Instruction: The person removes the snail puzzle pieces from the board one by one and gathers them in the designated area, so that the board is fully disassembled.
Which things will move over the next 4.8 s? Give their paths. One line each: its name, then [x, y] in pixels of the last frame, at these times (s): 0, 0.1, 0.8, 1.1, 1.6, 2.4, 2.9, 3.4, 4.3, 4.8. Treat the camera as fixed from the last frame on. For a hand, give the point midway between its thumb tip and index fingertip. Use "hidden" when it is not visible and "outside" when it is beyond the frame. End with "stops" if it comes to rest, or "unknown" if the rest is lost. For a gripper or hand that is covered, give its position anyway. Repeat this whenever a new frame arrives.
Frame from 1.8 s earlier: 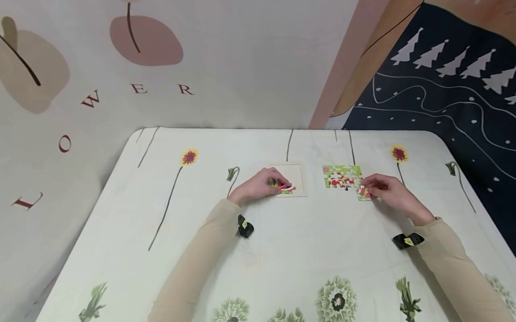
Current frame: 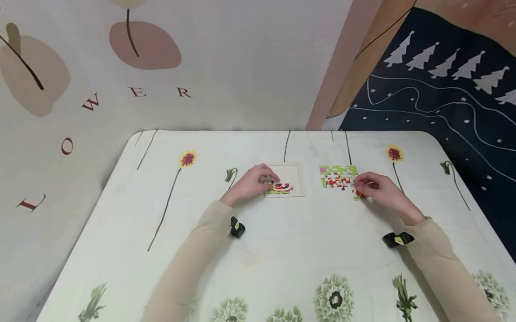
red and blue striped puzzle piece: [285, 189] [285, 189] [285, 189] [285, 189] [285, 189] [284, 188] [283, 188] [284, 188] [299, 193] [314, 191]
right hand: [349, 184] [344, 184] [316, 183] [303, 182] [286, 185] [282, 186] [282, 187] [281, 185] [296, 189] [311, 186]

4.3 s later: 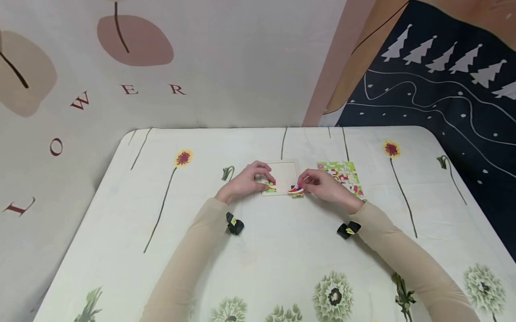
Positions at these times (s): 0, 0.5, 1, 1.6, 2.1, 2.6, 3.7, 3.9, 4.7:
red and blue striped puzzle piece: [297, 191] [312, 188] [325, 188] [335, 189] [340, 191] stops
left hand: [264, 185] [264, 186] [264, 185] [264, 186] [264, 186] [264, 186] [263, 182] [260, 180] [259, 174]
right hand: [293, 186] [309, 184] [322, 183] [333, 185] [338, 187] [339, 187] [326, 182] [314, 182] [271, 183]

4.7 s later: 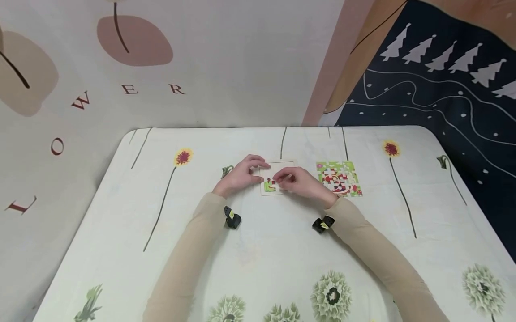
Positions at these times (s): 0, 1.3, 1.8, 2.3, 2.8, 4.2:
green corner puzzle piece with yellow stripe: [269, 186] [271, 187] [285, 187] [303, 184] [319, 187] [326, 192]
right hand: [270, 183] [267, 181] [280, 180] [298, 177] [315, 180] [319, 185]

